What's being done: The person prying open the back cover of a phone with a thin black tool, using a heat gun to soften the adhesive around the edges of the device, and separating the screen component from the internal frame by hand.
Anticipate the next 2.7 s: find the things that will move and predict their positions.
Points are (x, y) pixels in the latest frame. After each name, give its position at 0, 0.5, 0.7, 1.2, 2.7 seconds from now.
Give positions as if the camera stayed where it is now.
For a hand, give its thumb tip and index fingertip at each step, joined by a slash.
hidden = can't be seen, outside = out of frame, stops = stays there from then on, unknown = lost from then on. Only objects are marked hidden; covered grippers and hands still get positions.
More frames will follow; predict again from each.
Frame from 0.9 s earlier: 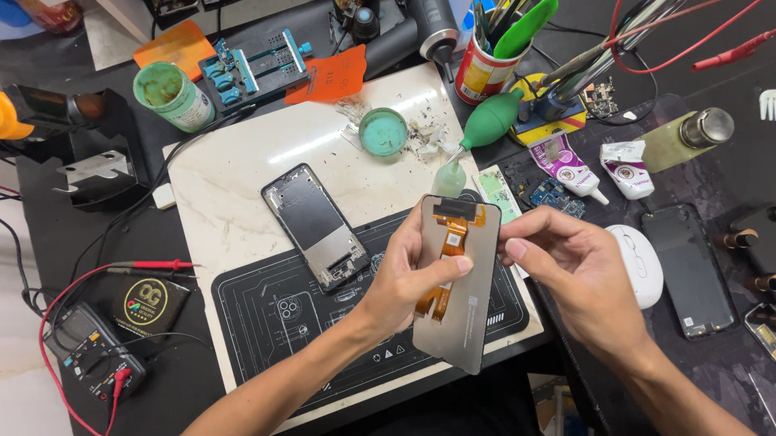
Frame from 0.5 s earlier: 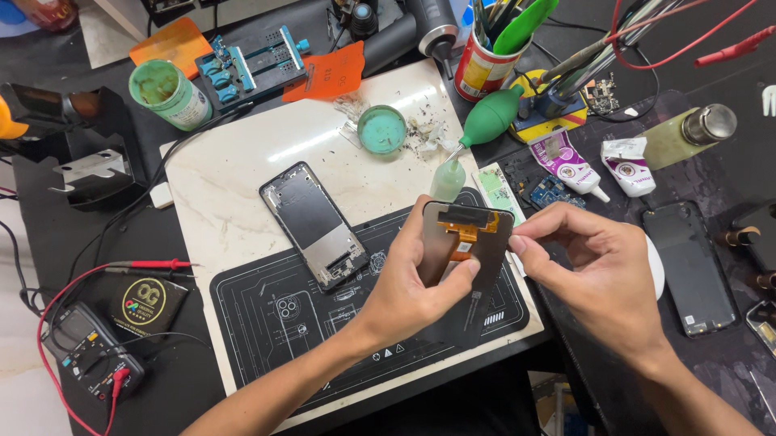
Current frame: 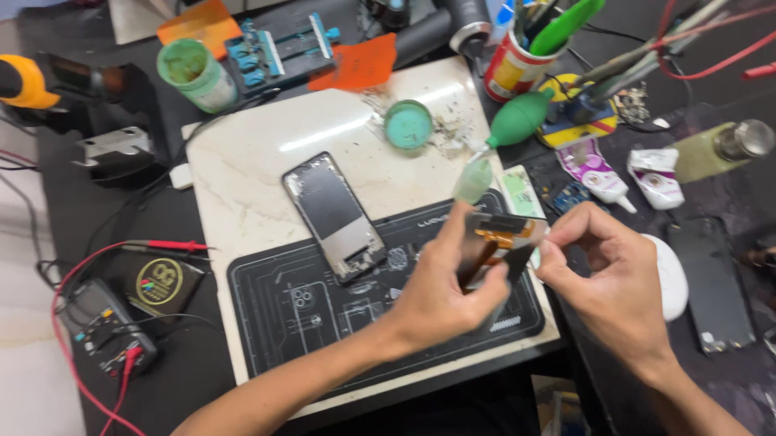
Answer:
phone screen with orange flex cable: (498, 257) (494, 255) (492, 272) (492, 282) outside
left hand: (507, 270)/(496, 211) (501, 272)/(481, 220) (502, 275)/(481, 201) (506, 276)/(500, 201) (675, 313)/(677, 267)
right hand: (538, 248)/(549, 249) (531, 251)/(545, 251) (533, 254)/(546, 250) (554, 261)/(556, 261) (731, 322)/outside

